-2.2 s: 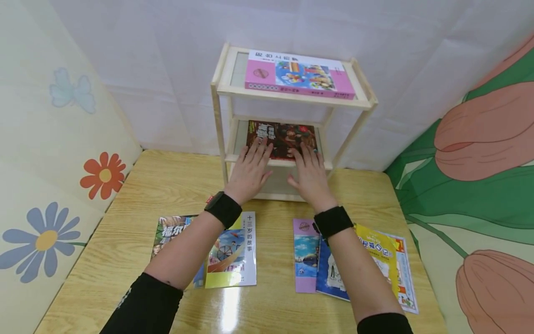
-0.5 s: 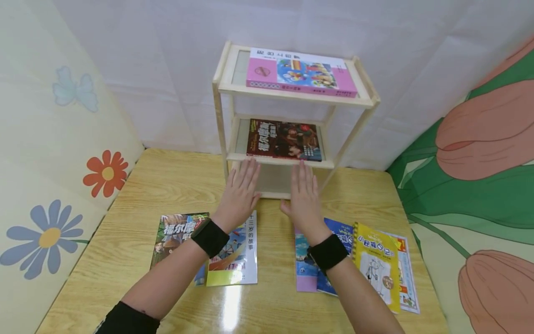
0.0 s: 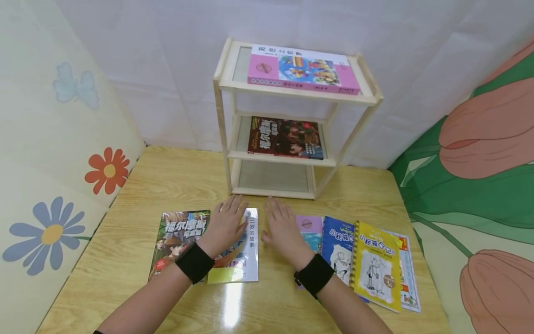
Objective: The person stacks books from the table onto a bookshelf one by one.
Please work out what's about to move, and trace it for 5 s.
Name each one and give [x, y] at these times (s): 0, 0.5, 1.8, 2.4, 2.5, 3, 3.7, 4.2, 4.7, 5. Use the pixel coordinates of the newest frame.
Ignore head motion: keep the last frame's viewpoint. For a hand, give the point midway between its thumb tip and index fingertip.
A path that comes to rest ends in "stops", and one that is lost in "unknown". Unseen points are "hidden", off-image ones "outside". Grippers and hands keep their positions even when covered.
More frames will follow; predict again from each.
yellow and white storybook: [234, 247] [234, 247] [239, 246] [244, 240] [245, 240] [247, 238] [250, 232] [254, 230] [259, 228] [263, 220]
left hand: [239, 214] [218, 222] [208, 223] [216, 223] [217, 223] [221, 226] [222, 225] [226, 231] [234, 232] [237, 222]
right hand: [256, 219] [228, 266] [223, 275] [235, 264] [235, 262] [246, 261] [251, 250] [267, 239] [276, 232] [280, 224]

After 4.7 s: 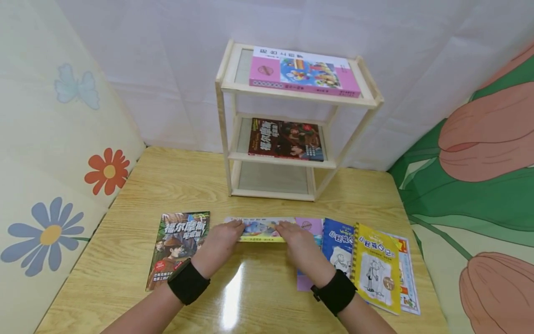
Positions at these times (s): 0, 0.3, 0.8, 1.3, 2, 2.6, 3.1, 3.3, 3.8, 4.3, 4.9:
yellow and white storybook: [259, 229] [264, 222] [271, 210] [282, 191] [294, 170] [301, 159] [303, 149] [302, 149] [295, 153] [289, 159] [288, 158]
left hand: [234, 233] [238, 224] [244, 213] [254, 197] [266, 177] [271, 166] [273, 156] [273, 155] [270, 157] [266, 163] [268, 168]
right hand: [276, 233] [280, 226] [286, 215] [303, 200] [320, 183] [325, 172] [326, 163] [324, 162] [314, 162] [306, 167] [303, 169]

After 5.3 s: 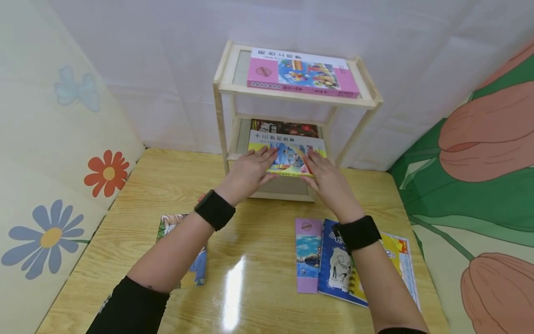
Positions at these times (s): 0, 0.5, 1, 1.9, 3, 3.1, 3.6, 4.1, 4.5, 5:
yellow and white storybook: [286, 154] [286, 145] [286, 141] stops
left hand: [271, 165] [268, 153] [269, 149] [268, 148] unknown
right hand: [294, 166] [292, 156] [292, 151] unknown

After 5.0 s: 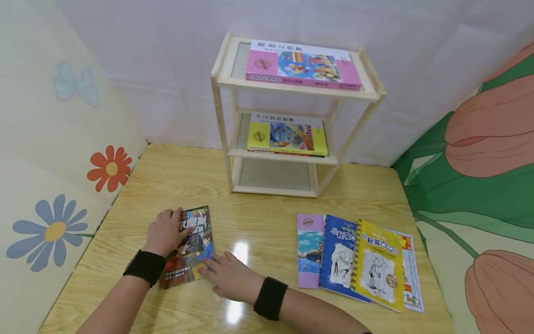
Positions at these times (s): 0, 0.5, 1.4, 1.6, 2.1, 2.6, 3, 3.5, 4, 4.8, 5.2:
green and blue detective comic book: [184, 246] [209, 249] [228, 243] [232, 241] [241, 236] [250, 227] [254, 218] [267, 198] [275, 183] [286, 158] [288, 152]
left hand: [177, 220] [179, 230] [199, 247] [203, 248] [218, 244] [226, 231] [231, 220] [244, 201] [251, 185] [261, 162] [264, 155]
right hand: [195, 284] [210, 260] [229, 261] [235, 255] [250, 239] [264, 228] [275, 217] [286, 209] [303, 193] [311, 168] [306, 160]

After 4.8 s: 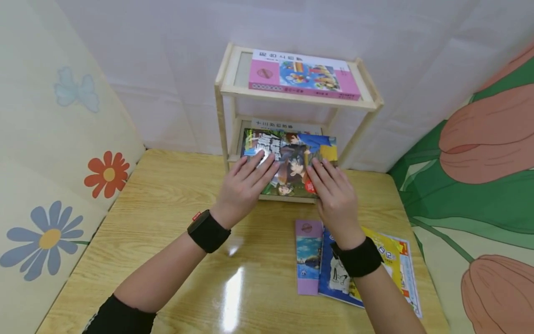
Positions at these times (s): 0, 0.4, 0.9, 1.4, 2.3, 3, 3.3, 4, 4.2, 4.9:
green and blue detective comic book: [288, 164] [289, 158] [288, 157] [288, 152] [287, 138] stops
left hand: [263, 168] [265, 161] [264, 159] [267, 164] [263, 148] [263, 146] [263, 147] [264, 150] [264, 150] [297, 220]
right hand: [311, 174] [307, 166] [306, 164] [300, 161] [291, 151] unknown

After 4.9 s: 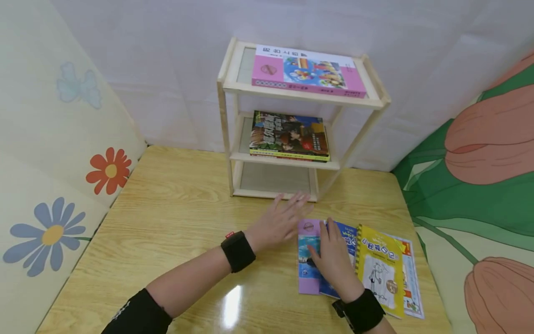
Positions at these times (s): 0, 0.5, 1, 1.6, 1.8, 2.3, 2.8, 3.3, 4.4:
blue Diary of a Wimpy Kid book: [345, 261] [345, 261] [347, 261] [335, 257] [332, 257] [320, 259] [315, 253] [308, 246] [300, 223]
left hand: [300, 219] [303, 260] unknown
right hand: [308, 236] [313, 258] [318, 256] [310, 257] [306, 261] [293, 270] [300, 266] [308, 262] [321, 232]

